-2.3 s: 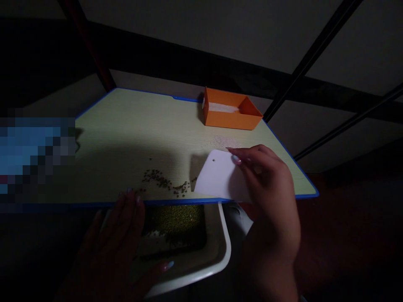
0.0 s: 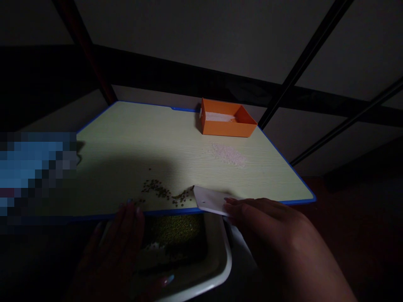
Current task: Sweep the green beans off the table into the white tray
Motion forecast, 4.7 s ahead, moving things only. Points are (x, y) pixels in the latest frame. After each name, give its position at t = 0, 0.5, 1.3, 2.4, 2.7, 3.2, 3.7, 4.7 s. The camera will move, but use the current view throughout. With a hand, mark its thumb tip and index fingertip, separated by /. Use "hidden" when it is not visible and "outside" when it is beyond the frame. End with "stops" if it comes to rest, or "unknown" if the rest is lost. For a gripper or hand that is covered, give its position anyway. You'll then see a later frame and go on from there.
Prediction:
white plastic scraper: (217, 201) (206, 183) (220, 178) (213, 185) (217, 188) (224, 192) (225, 194) (226, 174)
right hand: (241, 227)/(222, 219) (218, 199)/(207, 201) (236, 180)/(231, 190) (230, 183)/(226, 198) (231, 187)/(227, 201) (240, 190)/(235, 205) (241, 195)/(237, 208) (232, 161)/(233, 152)

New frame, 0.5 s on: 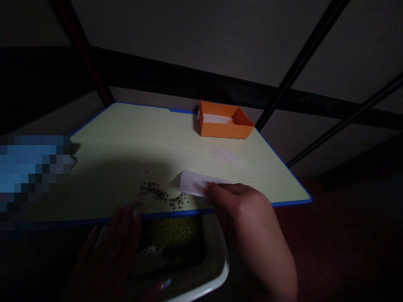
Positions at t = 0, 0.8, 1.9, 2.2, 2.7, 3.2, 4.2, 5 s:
white plastic scraper: (203, 185) (217, 180) (211, 187) (214, 191) (221, 194) (222, 196) (224, 176) (212, 184)
right hand: (216, 202)/(204, 203) (233, 182)/(228, 192) (228, 186)/(223, 200) (228, 189)/(225, 203) (237, 193)/(232, 208) (238, 197)/(234, 210) (229, 163)/(230, 153) (211, 171)/(207, 157)

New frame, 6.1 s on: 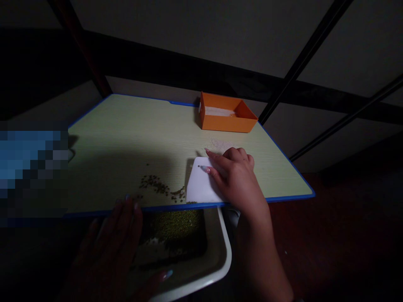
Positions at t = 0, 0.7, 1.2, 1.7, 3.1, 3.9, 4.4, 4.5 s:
white plastic scraper: (210, 180) (205, 182) (222, 177) (220, 190) (211, 174) (210, 174) (206, 177) (206, 178)
right hand: (208, 167)/(205, 150) (196, 176)/(200, 150) (223, 168)/(224, 156) (222, 188)/(234, 195) (211, 170)/(212, 160) (209, 169)/(212, 157) (204, 175)/(206, 161) (205, 175)/(206, 163)

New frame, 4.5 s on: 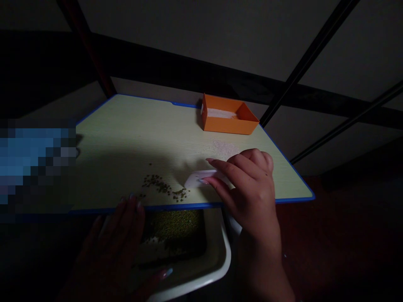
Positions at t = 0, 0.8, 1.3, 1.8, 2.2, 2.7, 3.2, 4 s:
white plastic scraper: (208, 178) (214, 184) (218, 186) (219, 188) (218, 198) (212, 179) (220, 196) (207, 196)
right hand: (207, 175)/(208, 164) (212, 181)/(215, 170) (217, 181)/(220, 171) (218, 182)/(223, 177) (217, 194)/(228, 204) (215, 175)/(226, 184) (231, 199)/(234, 209) (220, 196)/(220, 214)

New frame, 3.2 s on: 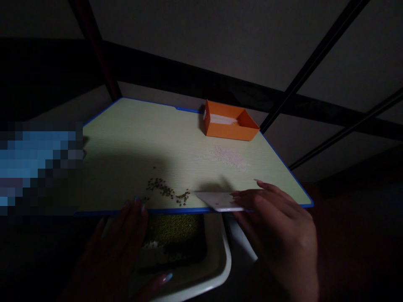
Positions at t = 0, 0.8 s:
white plastic scraper: (224, 200) (211, 200)
right hand: (235, 203)/(237, 214) (224, 201)/(223, 218)

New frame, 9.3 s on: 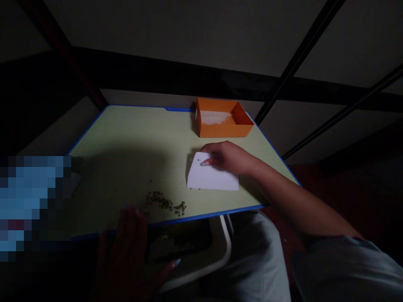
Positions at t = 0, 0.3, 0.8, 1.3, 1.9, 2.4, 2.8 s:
white plastic scraper: (213, 173) (213, 184) (213, 193) (212, 193) (211, 194) (221, 200) (207, 232)
right hand: (204, 163)/(198, 159) (202, 174)/(196, 170) (201, 184)/(196, 182) (199, 185)/(193, 182) (199, 186)/(194, 183) (233, 205)/(226, 212) (215, 252)/(204, 247)

